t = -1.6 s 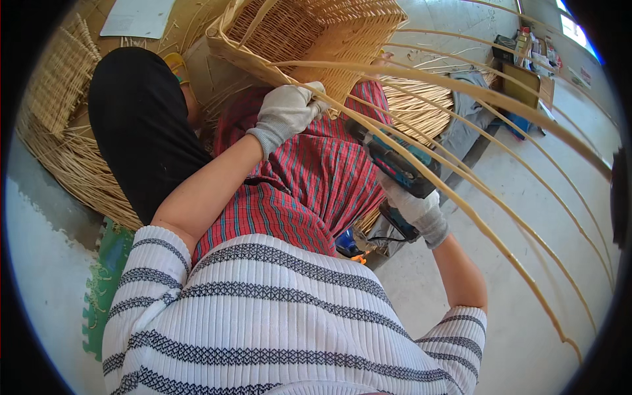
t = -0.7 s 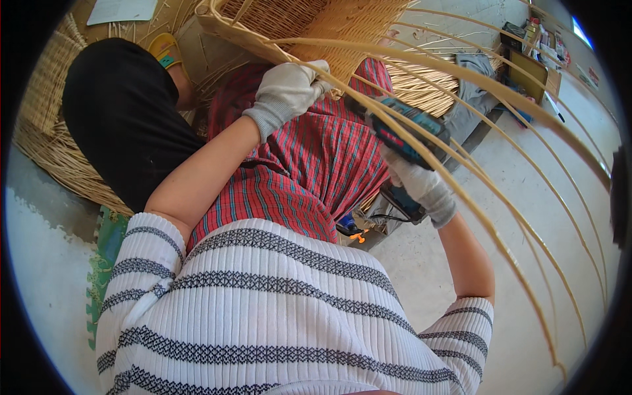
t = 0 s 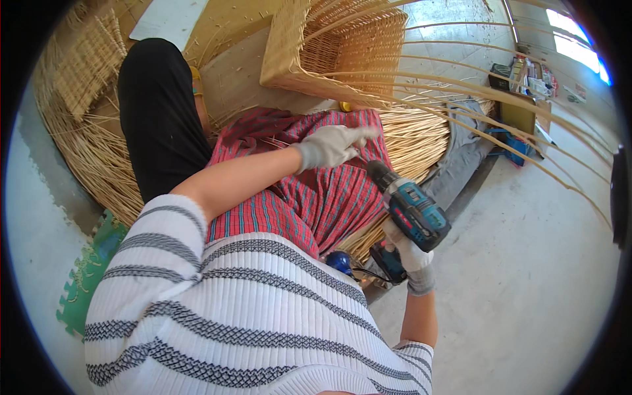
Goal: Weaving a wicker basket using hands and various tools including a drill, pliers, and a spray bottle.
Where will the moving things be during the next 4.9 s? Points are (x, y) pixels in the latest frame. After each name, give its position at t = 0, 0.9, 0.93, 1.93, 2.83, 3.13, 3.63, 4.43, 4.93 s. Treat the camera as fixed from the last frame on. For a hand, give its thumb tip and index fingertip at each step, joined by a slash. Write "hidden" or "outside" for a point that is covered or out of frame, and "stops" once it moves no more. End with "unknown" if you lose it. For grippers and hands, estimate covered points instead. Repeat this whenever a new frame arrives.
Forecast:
square wicker basket with long upright stakes: (334, 51) (335, 68) (335, 68) (336, 76) (338, 81) (334, 65) (335, 51) (334, 46) (334, 46)
teal and black cordless drill: (410, 215) (378, 159) (379, 159) (378, 156) (375, 149) (373, 143) (375, 254) (318, 257) (312, 285)
left hand: (356, 145)/(368, 126) (319, 102)/(299, 86) (319, 102)/(299, 85) (318, 110)/(301, 89) (321, 113)/(303, 90) (323, 110)/(303, 79) (289, 157)/(292, 113) (317, 288)/(320, 274) (335, 245)/(330, 244)
right hand: (389, 224)/(392, 213) (355, 169)/(356, 163) (355, 169)/(356, 163) (357, 170)/(359, 162) (355, 161)/(356, 160) (359, 166)/(363, 159) (354, 270)/(361, 252) (307, 262)/(311, 260) (317, 283)/(310, 290)

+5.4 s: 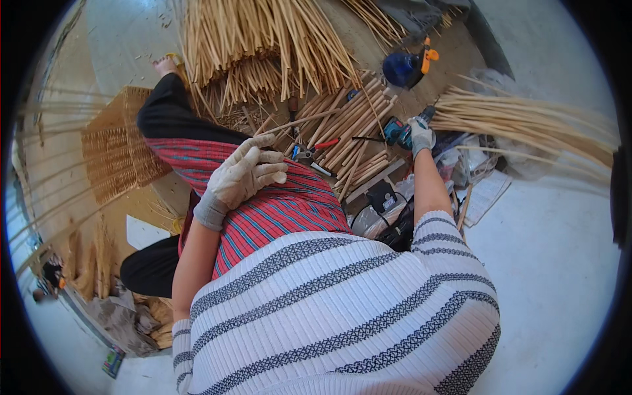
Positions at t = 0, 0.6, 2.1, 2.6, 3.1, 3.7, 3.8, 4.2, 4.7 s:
left hand: (253, 148)/(272, 139) (187, 204)/(195, 187) (275, 286)/(279, 286) (284, 285)/(285, 285) (268, 314)/(266, 306) (267, 308)/(265, 300) (267, 307)/(266, 299) (271, 301)/(271, 296) (274, 305)/(273, 306)
right hand: (409, 121)/(419, 128) (210, 142)/(198, 134) (203, 288)/(208, 283) (202, 285)/(209, 281) (202, 284)/(209, 281) stops

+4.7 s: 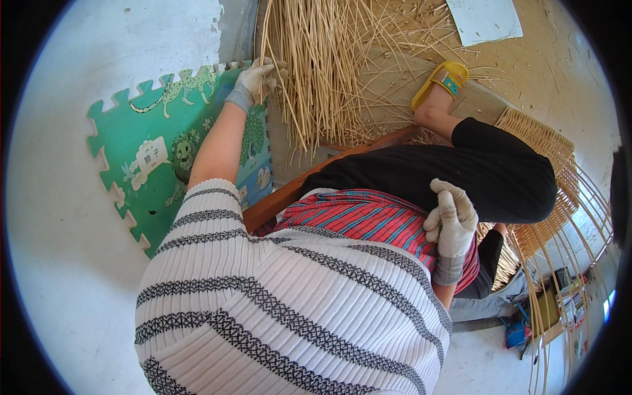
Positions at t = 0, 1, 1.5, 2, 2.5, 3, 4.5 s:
small bunch of long willow rods: (266, 39) (274, 51) (280, 44) (267, 42) (256, 25) (261, 57) (347, 365)
left hand: (271, 66)/(269, 61) (284, 86)/(279, 92) (290, 74)/(280, 74) (269, 87)/(259, 90) (252, 72)/(246, 72) (260, 110)/(267, 120) (446, 304)/(449, 302)
right hand: (445, 192)/(435, 185) (446, 191)/(436, 186) (447, 192)/(437, 186) (446, 191)/(436, 185) (450, 194)/(439, 188) (451, 199)/(438, 190) (361, 350)/(359, 346)

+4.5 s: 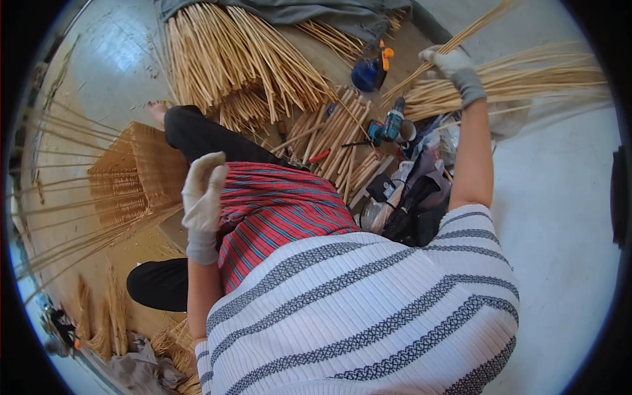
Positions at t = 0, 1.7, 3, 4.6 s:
small bunch of long willow rods: (459, 41) (458, 46) (162, 175) (154, 180)
left hand: (221, 168)/(219, 157) (184, 181)/(190, 176) (163, 193)/(162, 184) (163, 199)/(157, 194)
right hand: (420, 50)/(418, 54) (443, 37)/(439, 35) (156, 187)/(162, 189) (167, 186)/(176, 185)

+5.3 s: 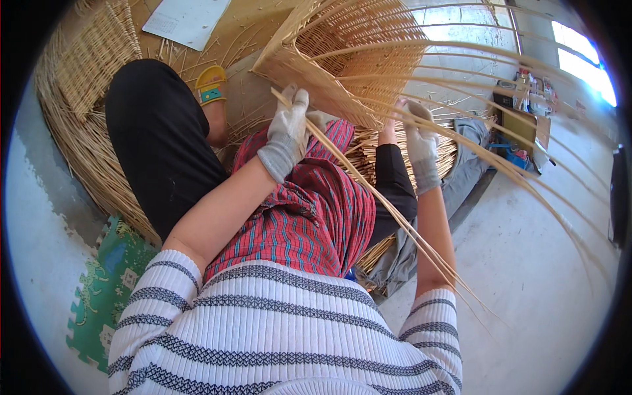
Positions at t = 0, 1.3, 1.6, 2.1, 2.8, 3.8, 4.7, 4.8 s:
square wicker basket with long upright stakes: (341, 57) (347, 91) (349, 95) (349, 95) (343, 45) (351, 79) (349, 86) (349, 86)
small bunch of long willow rods: (373, 193) (388, 223) (393, 224) (403, 219) (374, 184) (378, 227) (378, 218) (378, 219)
left hand: (303, 89)/(300, 86) (354, 140)/(346, 143) (356, 155)/(356, 165) (358, 160)/(366, 166) (320, 88)/(331, 94) (348, 149)/(346, 155) (348, 133)/(333, 131) (349, 132)/(334, 132)
right hand: (406, 118)/(407, 115) (382, 183)/(374, 187) (376, 174)/(369, 182) (369, 173)/(363, 176) (378, 134)/(368, 141) (358, 182)/(352, 187) (400, 199)/(390, 186) (398, 198)/(389, 187)

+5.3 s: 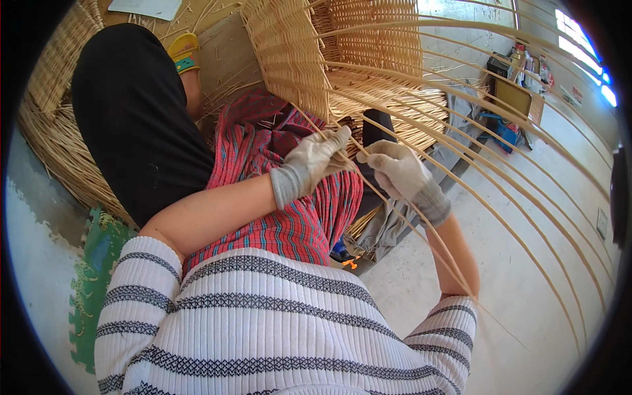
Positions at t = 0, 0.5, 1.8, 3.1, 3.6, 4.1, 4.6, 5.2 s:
square wicker basket with long upright stakes: (334, 54) (334, 54) (314, 14) (325, 48) (325, 48) (325, 48) (342, 30) (294, 42)
small bunch of long willow rods: (393, 211) (394, 225) (361, 167) (409, 213) (416, 206) (408, 199) hidden hidden
left hand: (346, 128)/(343, 140) (342, 127)/(356, 137) (249, 41)/(246, 33) (351, 122)/(361, 140) (334, 120)/(349, 131) (331, 115)/(340, 122) (336, 117)/(336, 104) (205, 43)/(204, 52)
right hand: (373, 159)/(365, 160) (352, 142)/(346, 152) (415, 63)/(408, 55) (354, 146)/(354, 151) (343, 130)/(336, 137) (340, 126)/(332, 132) (364, 126)/(352, 128) (327, 107)/(362, 70)

